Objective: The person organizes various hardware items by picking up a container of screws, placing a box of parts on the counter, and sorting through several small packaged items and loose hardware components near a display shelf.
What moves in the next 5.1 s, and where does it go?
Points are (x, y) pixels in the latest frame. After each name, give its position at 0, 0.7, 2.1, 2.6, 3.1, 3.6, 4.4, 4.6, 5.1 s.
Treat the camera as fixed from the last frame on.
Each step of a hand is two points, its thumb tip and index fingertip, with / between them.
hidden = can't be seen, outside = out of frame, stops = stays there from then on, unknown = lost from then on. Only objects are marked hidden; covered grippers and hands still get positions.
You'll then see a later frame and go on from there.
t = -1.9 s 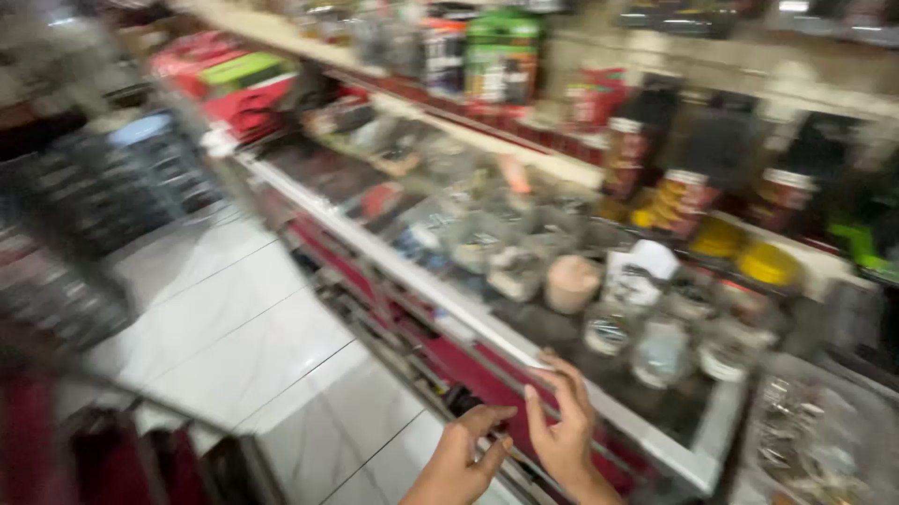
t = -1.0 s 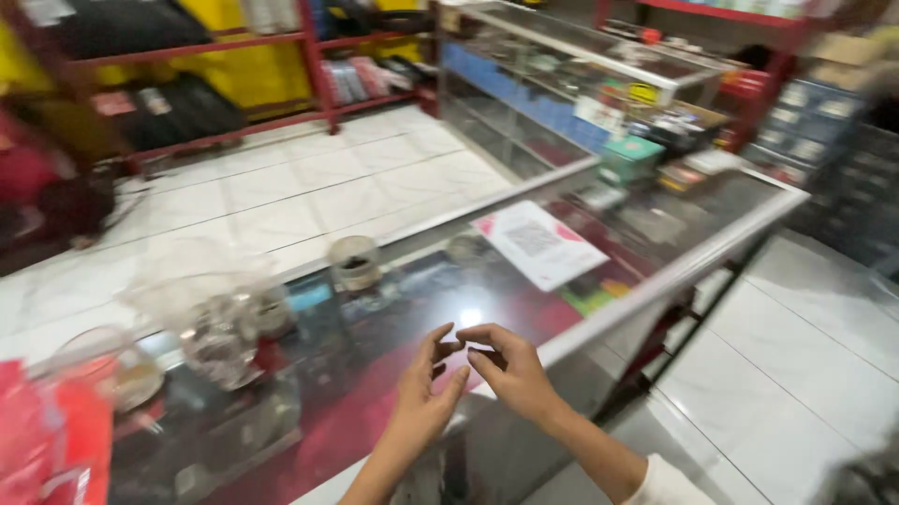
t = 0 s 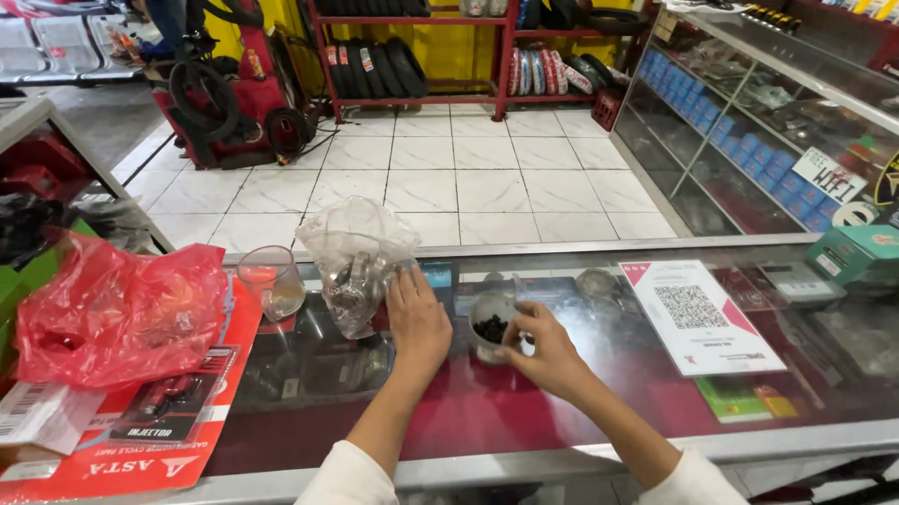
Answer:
clear plastic cup of black screws: (493, 325) (539, 341) hidden hidden hidden hidden (556, 418) (556, 418) (568, 386)
clear plastic cup of metal screws: (426, 321) (468, 350) outside hidden hidden hidden hidden hidden hidden
left hand: (439, 303)/(412, 265) (455, 333)/(462, 323) outside unknown
right hand: (500, 351)/(510, 341) (533, 363)/(554, 333) outside unknown

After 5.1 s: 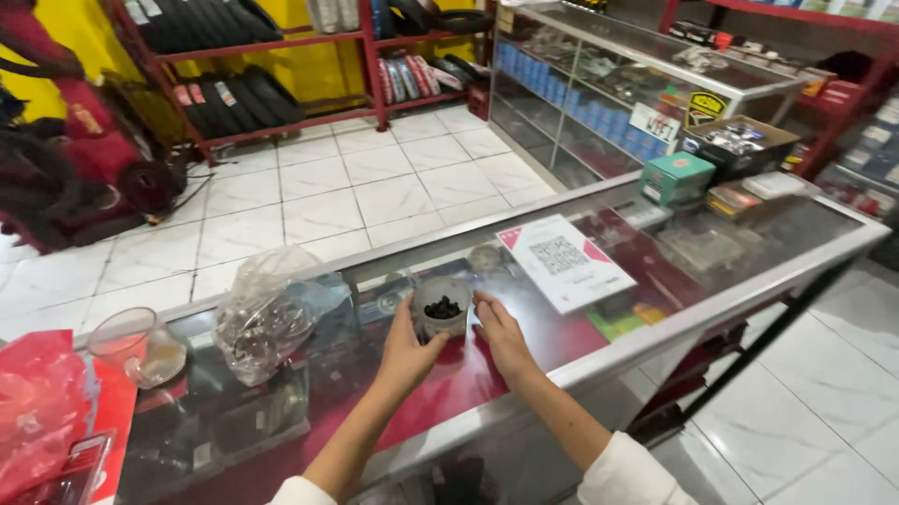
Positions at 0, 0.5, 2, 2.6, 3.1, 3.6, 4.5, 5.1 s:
clear plastic cup of black screws: (442, 309) (464, 322) hidden hidden hidden hidden hidden hidden
left hand: (446, 335)/(413, 292) (471, 355)/(445, 302) unknown
right hand: (485, 308)/(476, 298) (491, 336)/(490, 304) unknown

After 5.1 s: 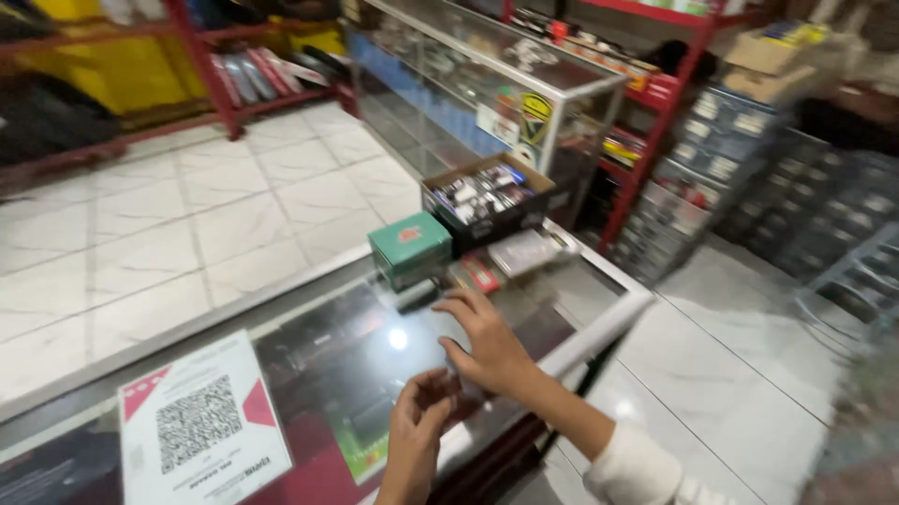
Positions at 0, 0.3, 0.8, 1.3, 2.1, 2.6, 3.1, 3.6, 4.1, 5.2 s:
small teal box with orange logo: (412, 248) (403, 259) (385, 318) (408, 341) outside outside hidden hidden hidden hidden
left hand: (445, 400)/(445, 372) (391, 401)/(403, 372) (350, 396)/(333, 369) (370, 379)/(359, 354) outside/(720, 485) outside unknown
right hand: (443, 342)/(438, 309) (411, 285)/(376, 233) (392, 350)/(354, 290) (446, 345)/(444, 313) outside outside unknown

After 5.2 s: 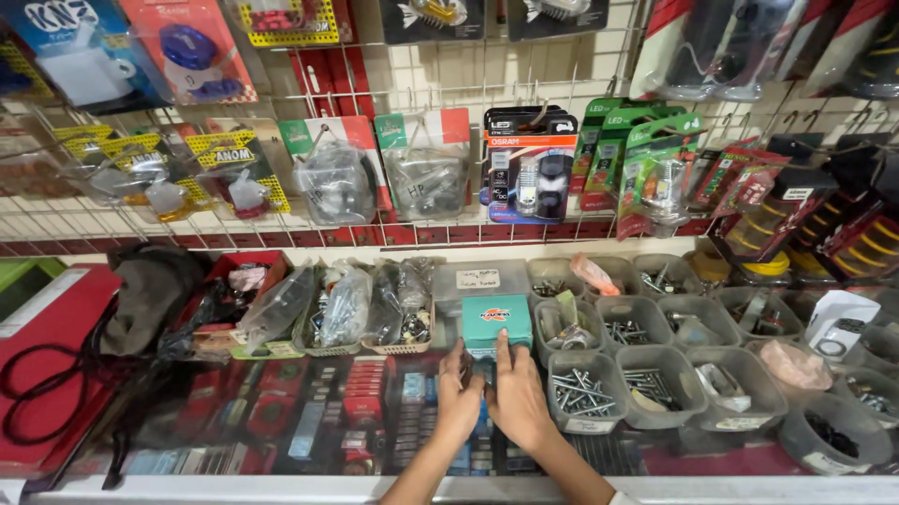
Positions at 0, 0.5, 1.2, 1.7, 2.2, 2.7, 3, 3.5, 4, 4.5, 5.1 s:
small teal box with orange logo: (496, 324) (437, 257) stops
open black and blue cardboard box of packaged parts: hidden hidden hidden hidden hidden hidden hidden hidden hidden (52, 476) (304, 325)
left hand: (478, 373)/(461, 341) (433, 448)/(427, 415) unknown
right hand: (497, 391)/(510, 332) (445, 463)/(437, 415) outside unknown

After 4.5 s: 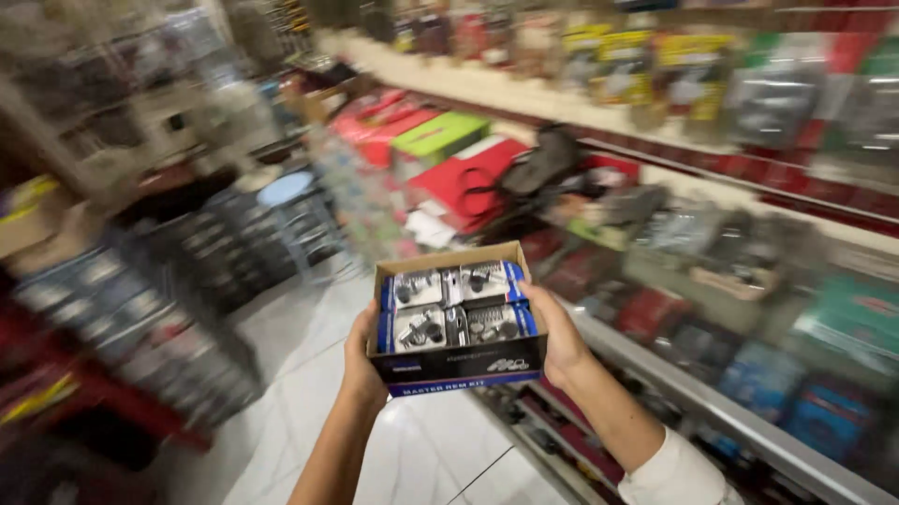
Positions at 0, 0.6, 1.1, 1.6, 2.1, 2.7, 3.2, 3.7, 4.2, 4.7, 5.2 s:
small teal box with orange logo: (850, 323) (850, 323) (850, 323) (850, 323) (850, 323) (837, 318) (839, 321) (837, 323) (810, 349) (671, 210) (536, 255)
open black and blue cardboard box of packaged parts: (457, 318) (654, 292) (678, 287) (688, 296) (668, 290) (647, 290) (645, 289) (644, 288) (645, 291) (637, 294) (645, 267)
left hand: (365, 308)/(397, 295) (584, 253)/(606, 262) (603, 244)/(627, 251) (613, 255)/(635, 261) (596, 258)/(615, 260) (579, 266)/(591, 270) (581, 270)/(591, 269) (582, 269)/(593, 268) (584, 271)/(590, 269) (576, 266)/(584, 271) (573, 282)/(570, 274)
right hand: (525, 284)/(497, 281) (722, 306)/(729, 279) (741, 304)/(763, 287) (754, 315)/(770, 293) (729, 306)/(747, 288) (787, 300)/(829, 265) (812, 339)/(855, 281) (815, 343)/(856, 282) (794, 374)/(809, 302) (663, 233)/(692, 174) (531, 264)/(540, 221)

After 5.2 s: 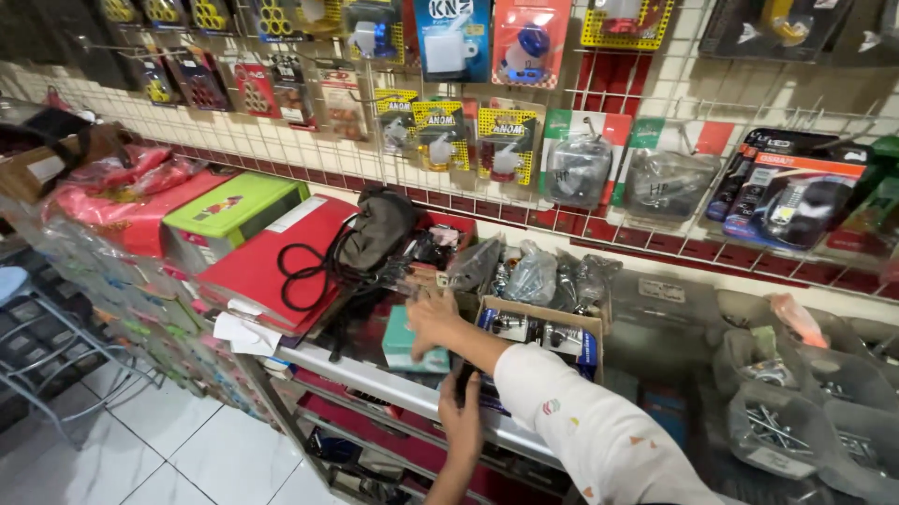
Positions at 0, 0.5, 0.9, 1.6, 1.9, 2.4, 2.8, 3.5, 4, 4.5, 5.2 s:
open black and blue cardboard box of packaged parts: (541, 344) (546, 367) (662, 385) (685, 372) (680, 367) (696, 372) (691, 368) (690, 365) (688, 361) (694, 367) (697, 370)
left hand: (472, 375)/(464, 362) (484, 368)/(479, 361) (608, 390)/(594, 369) (578, 341)/(583, 325) (566, 327)/(568, 323) (567, 323)/(573, 318) (559, 328)/(566, 315) (507, 314)/(509, 304) (505, 310)/(506, 300) (575, 347)/(589, 319) (565, 326)/(576, 317)
right hand: (420, 363)/(415, 306) (613, 377)/(626, 352) (749, 393)/(741, 366) (667, 406)/(694, 396) (667, 403)/(695, 397) (678, 405)/(706, 401) (672, 402)/(702, 394) (672, 405)/(695, 397) (670, 395)/(694, 389) (674, 405)/(700, 396) (677, 412)/(708, 401)

